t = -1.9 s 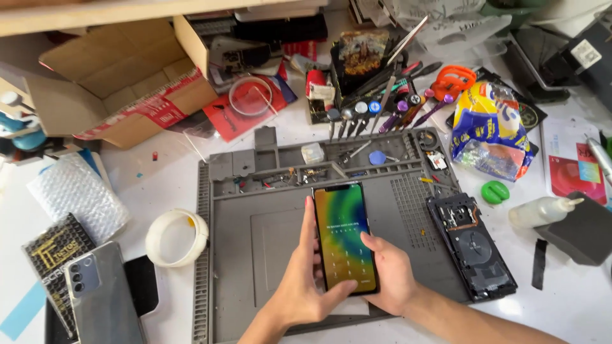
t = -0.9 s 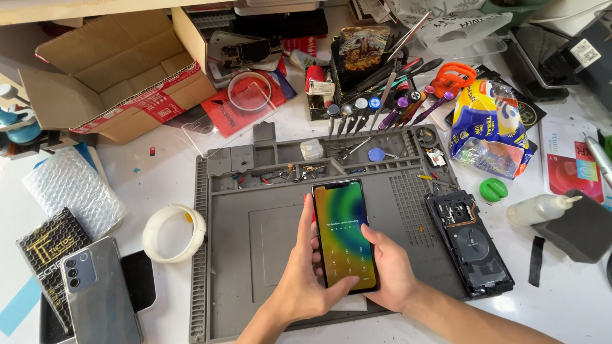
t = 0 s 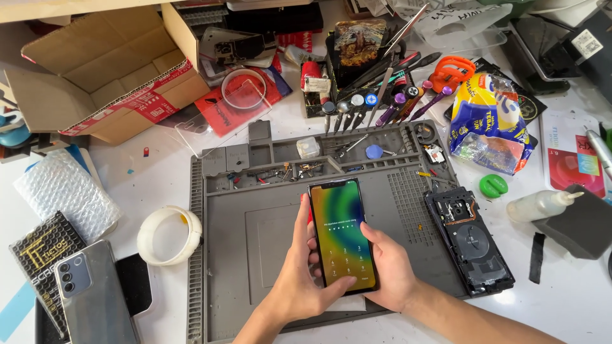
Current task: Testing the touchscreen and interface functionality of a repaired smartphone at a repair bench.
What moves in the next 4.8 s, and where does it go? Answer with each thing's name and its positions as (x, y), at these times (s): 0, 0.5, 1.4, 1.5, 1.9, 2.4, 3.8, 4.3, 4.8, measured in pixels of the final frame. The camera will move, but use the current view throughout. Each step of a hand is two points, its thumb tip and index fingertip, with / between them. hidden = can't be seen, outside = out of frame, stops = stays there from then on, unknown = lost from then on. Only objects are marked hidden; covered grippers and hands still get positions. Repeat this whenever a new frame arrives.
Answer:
left hand: (354, 282)/(305, 195) (341, 265)/(307, 194) (335, 257)/(310, 196) (335, 257)/(310, 197) (333, 257)/(308, 197) (335, 257)/(310, 198) (305, 224)/(305, 190) (301, 221)/(304, 200) (301, 223)/(310, 216)

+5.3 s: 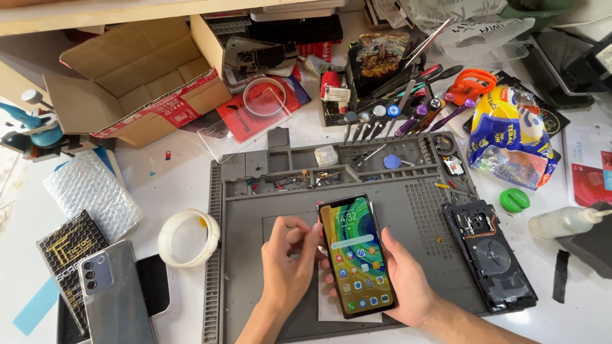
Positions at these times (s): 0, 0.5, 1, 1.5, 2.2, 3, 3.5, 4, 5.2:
left hand: (318, 229)/(304, 235) (313, 221)/(316, 233) (314, 217)/(314, 236) (310, 214)/(308, 239) (312, 222)/(311, 238) (309, 220)/(309, 241) (307, 217)/(304, 242) (317, 223)/(317, 227) (321, 233)/(324, 219)
right hand: (382, 227)/(327, 242) (380, 231)/(326, 250) (378, 230)/(324, 244) (375, 232)/(322, 251) (379, 235)/(326, 252) (373, 232)/(322, 260) (374, 232)/(322, 249) (380, 227)/(326, 246) (374, 241)/(331, 245)

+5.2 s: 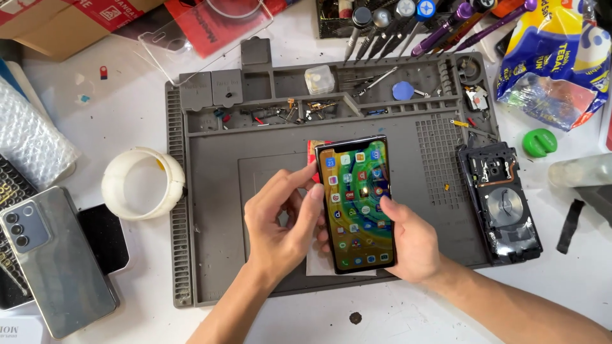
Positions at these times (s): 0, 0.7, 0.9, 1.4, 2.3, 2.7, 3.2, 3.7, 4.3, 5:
left hand: (316, 192)/(320, 173) (312, 191)/(321, 173) (312, 191)/(320, 174) (312, 190)/(322, 173) (351, 200)/(350, 148) (366, 237)/(368, 201) (349, 196)/(342, 154) (391, 290)/(335, 159) (359, 231)/(346, 168) (334, 257)/(347, 230)
right hand: (381, 201)/(325, 202) (355, 219)/(326, 201) (345, 233)/(325, 207) (371, 212)/(324, 206) (375, 208)/(340, 191) (374, 200)/(346, 209) (374, 206)/(345, 209) (376, 196)/(331, 196) (374, 196)/(337, 202) (374, 194)/(326, 198)

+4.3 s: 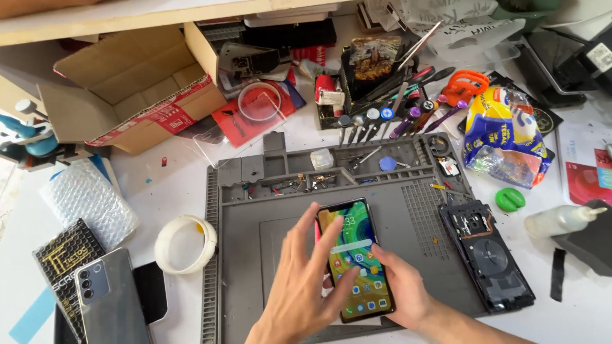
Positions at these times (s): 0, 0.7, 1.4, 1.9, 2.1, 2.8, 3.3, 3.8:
left hand: (354, 267)/(339, 217) (330, 279)/(343, 265) (331, 284)/(329, 287) (367, 269)/(360, 216) (329, 277)/(343, 250) (324, 280)/(338, 267) (333, 253)/(309, 203) (349, 255)/(312, 204)
right hand: (373, 246)/(343, 253) (371, 243)/(332, 249) (371, 244)/(334, 262) (366, 251)/(338, 261) (371, 245)/(335, 253) (369, 243)/(330, 247) (367, 245)/(334, 253) (369, 247)/(348, 256)

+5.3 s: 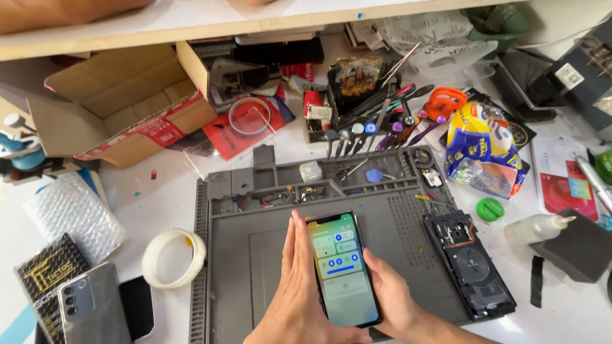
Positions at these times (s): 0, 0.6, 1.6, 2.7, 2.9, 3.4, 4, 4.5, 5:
left hand: (371, 338)/(299, 222) (328, 270)/(302, 217) (253, 231)/(282, 230) (300, 250)/(309, 235) (302, 252)/(309, 235) (356, 311)/(314, 223) (356, 307)/(314, 224) (344, 299)/(315, 222) (346, 315)/(315, 221)
right hand: (365, 251)/(326, 254) (362, 261)/(326, 265) (359, 273)/(314, 264) (359, 271)/(316, 261) (358, 272)/(317, 261) (364, 257)/(328, 258) (364, 252)/(329, 256) stops

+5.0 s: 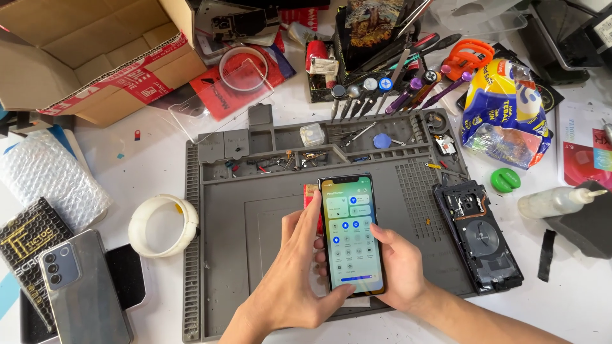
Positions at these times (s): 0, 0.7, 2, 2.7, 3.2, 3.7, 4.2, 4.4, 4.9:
left hand: (350, 291)/(318, 192) (353, 297)/(318, 192) (353, 282)/(314, 193) (342, 252)/(316, 195) (329, 239)/(316, 195) (308, 232)/(317, 201) (303, 234)/(313, 205) (303, 232)/(312, 204) (312, 235)/(312, 202)
right hand: (371, 226)/(329, 224) (371, 226)/(332, 225) (368, 226)/(332, 232) (367, 227)/(332, 230) (368, 226)/(334, 226) (370, 228)/(321, 232) (353, 247)/(321, 237) (366, 233)/(321, 242) (341, 253)/(326, 234)

